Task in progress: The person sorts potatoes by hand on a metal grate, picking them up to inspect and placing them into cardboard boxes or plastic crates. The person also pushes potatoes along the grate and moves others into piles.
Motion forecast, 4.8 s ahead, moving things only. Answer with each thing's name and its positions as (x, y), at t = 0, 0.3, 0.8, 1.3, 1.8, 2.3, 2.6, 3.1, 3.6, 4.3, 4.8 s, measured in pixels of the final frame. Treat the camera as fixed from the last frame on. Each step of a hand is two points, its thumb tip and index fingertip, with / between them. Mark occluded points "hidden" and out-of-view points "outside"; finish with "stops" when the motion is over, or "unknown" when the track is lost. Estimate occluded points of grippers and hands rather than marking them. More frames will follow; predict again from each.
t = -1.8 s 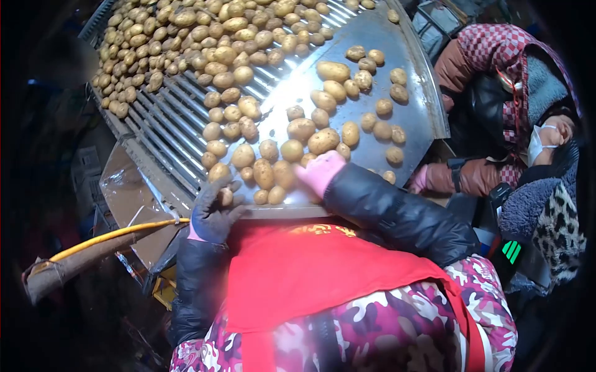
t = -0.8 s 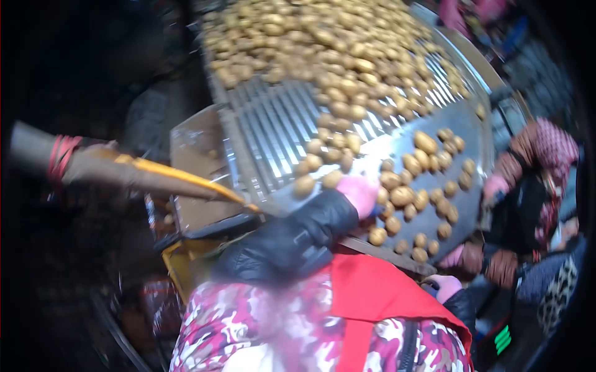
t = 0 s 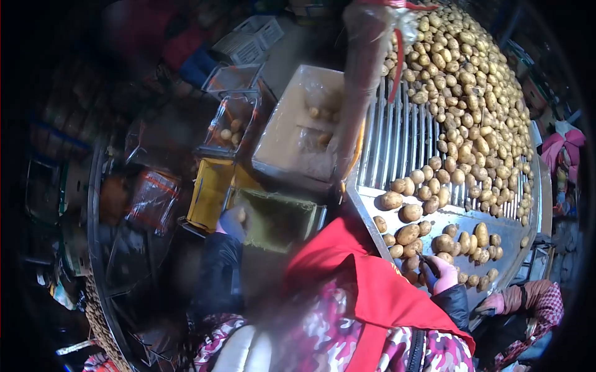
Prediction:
plump oval potato: (390, 200) (390, 200) (390, 200) (390, 200) (390, 200) (390, 200) (390, 200) (390, 200) (390, 200) (400, 202) (384, 223)
small brown potato: (238, 215) (263, 190) hidden hidden hidden hidden hidden hidden hidden hidden hidden
handful of potatoes: hidden hidden hidden hidden hidden (454, 236) (433, 220) (334, 214) (253, 132) hidden hidden
left hand: (236, 200)/(242, 200) (259, 176)/(268, 176) (380, 221)/(387, 204) (430, 191)/(425, 165) (451, 274)/(457, 268) (456, 248)/(459, 226) (440, 207)/(443, 201) (327, 194)/(340, 200) (249, 139)/(260, 141) (422, 196)/(421, 201) (400, 200)/(405, 214)
right hand: (424, 268)/(424, 259) (426, 276)/(428, 268) (428, 276)/(431, 267) (412, 336)/(413, 333) (384, 357)/(386, 351) (484, 241)/(494, 231) (484, 213)/(489, 212) (438, 237)/(441, 220) (453, 265)/(454, 256) (445, 298)/(448, 292) (455, 235)/(441, 233)

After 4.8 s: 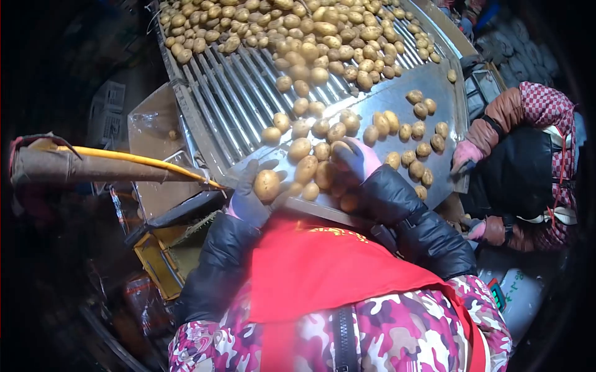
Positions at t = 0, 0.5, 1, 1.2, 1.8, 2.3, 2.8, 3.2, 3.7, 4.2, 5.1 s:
plump oval potato: (267, 184) (228, 213) hidden hidden hidden hidden hidden hidden hidden hidden hidden
large golden potato: (341, 152) (322, 179) (272, 194) (254, 205) hidden hidden hidden hidden hidden hidden hidden
long tan potato: (305, 169) (305, 169) (305, 169) (305, 169) (305, 169) (291, 173) (274, 178) (268, 217) (223, 206) (166, 223) hidden
left hand: (249, 162)/(273, 164) (212, 199)/(228, 197) (236, 193)/(256, 178) (241, 191)/(255, 180) (204, 203)/(207, 195) (317, 174)/(318, 149) (261, 157)/(283, 157) (264, 198)/(278, 198) (205, 211)/(219, 198) (145, 217)/(155, 211) (132, 175)/(142, 165)
right hand: (330, 145)/(322, 151) (311, 166)/(297, 174) (288, 169)/(271, 170) (307, 168)/(292, 159) (350, 165)/(341, 161) (405, 178)/(392, 179) (329, 191)/(323, 179) (302, 174)/(302, 161) (260, 212)/(249, 201) (287, 164)/(286, 168) (292, 167)/(287, 162)

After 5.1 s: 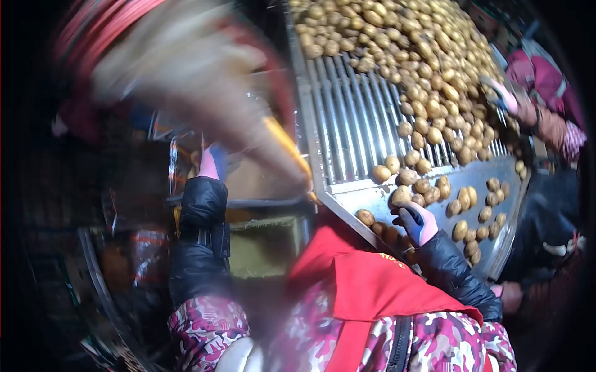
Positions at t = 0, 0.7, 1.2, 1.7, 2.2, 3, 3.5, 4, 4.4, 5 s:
smooth yellow potato: hidden hidden hidden hidden hidden (229, 168) (379, 235) (371, 233) (403, 246) (313, 259)
oval yellow potato: hidden hidden hidden hidden hidden hidden (465, 202) (459, 209) (426, 229) (317, 236)
left hand: (218, 142)/(232, 138) (259, 146)/(255, 141) (225, 135)/(228, 134) (193, 179)/(194, 175) (409, 213)/(413, 196) (256, 177)/(247, 155) (397, 220)/(397, 222) (385, 213)/(389, 225) (424, 230)/(426, 231) (317, 251)/(322, 237)
right hand: (401, 213)/(394, 205) (397, 213)/(395, 202) (400, 214)/(397, 206) (400, 229)/(399, 219) (434, 243)/(440, 227) (461, 233)/(471, 222) (458, 216)/(463, 202) (454, 212)/(452, 207) (434, 241)/(420, 213) (418, 226)/(408, 221)

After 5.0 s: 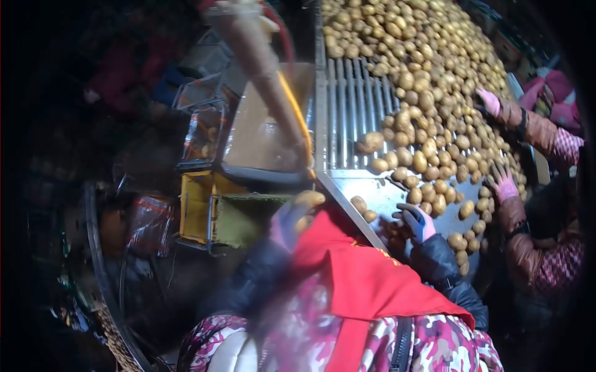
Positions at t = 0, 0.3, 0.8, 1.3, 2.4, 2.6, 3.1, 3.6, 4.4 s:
smooth yellow potato: (303, 223) (214, 172) (276, 192) (367, 136) (373, 94) stops
oval yellow potato: (309, 199) (201, 144) hidden hidden hidden hidden hidden hidden hidden
large blemished potato: (371, 142) (371, 142) (371, 142) hidden (424, 218) (400, 190) (262, 188) (192, 148) hidden
left hand: (307, 213)/(314, 200) (201, 154)/(216, 142) (282, 169)/(292, 178) (372, 144)/(375, 123) (419, 184)/(420, 168) (436, 193)/(438, 185) (258, 166)/(274, 170) (181, 144)/(193, 138) (376, 204)/(379, 195)
right hand: (405, 212)/(397, 209) (405, 214)/(398, 209) (410, 227)/(408, 219) (415, 234)/(414, 225) (454, 218)/(436, 214) (451, 207)/(438, 201) (442, 219)/(433, 218) (439, 221)/(431, 222) (461, 248)/(451, 245)

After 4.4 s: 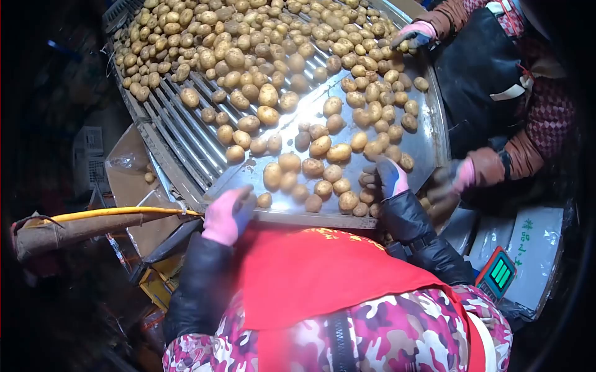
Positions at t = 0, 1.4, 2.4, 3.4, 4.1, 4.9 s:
left hand: (251, 201)/(248, 189) (283, 144)/(292, 139) (321, 219)/(333, 205) (243, 200)/(241, 187) (311, 197)/(299, 191) (244, 168)/(238, 154)
right hand: (381, 158)/(370, 160) (351, 190)/(335, 190) (416, 193)/(406, 187) (294, 186)/(290, 181) (423, 202)/(434, 180) (381, 186)/(380, 173)

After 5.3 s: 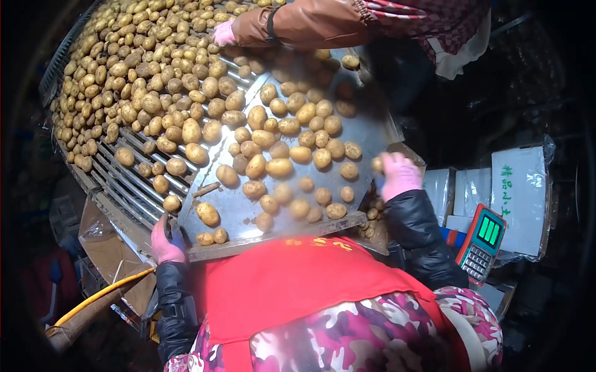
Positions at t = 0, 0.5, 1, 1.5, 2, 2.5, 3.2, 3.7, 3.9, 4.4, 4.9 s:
left hand: (174, 224)/(165, 215) (173, 222)/(166, 216) (174, 222)/(169, 215) (173, 223)/(166, 216) (168, 227)/(166, 219) (169, 228)/(167, 221) (153, 347)/(142, 355) unknown
right hand: (382, 176)/(383, 160) (269, 157)/(273, 143) (287, 174)/(292, 155) (276, 156)/(276, 136) (162, 145)/(153, 137) (182, 163)/(167, 152) (230, 168)/(226, 157) (231, 171)/(227, 160) (232, 172)/(226, 159) (234, 169)/(229, 158) (239, 178)/(229, 162)

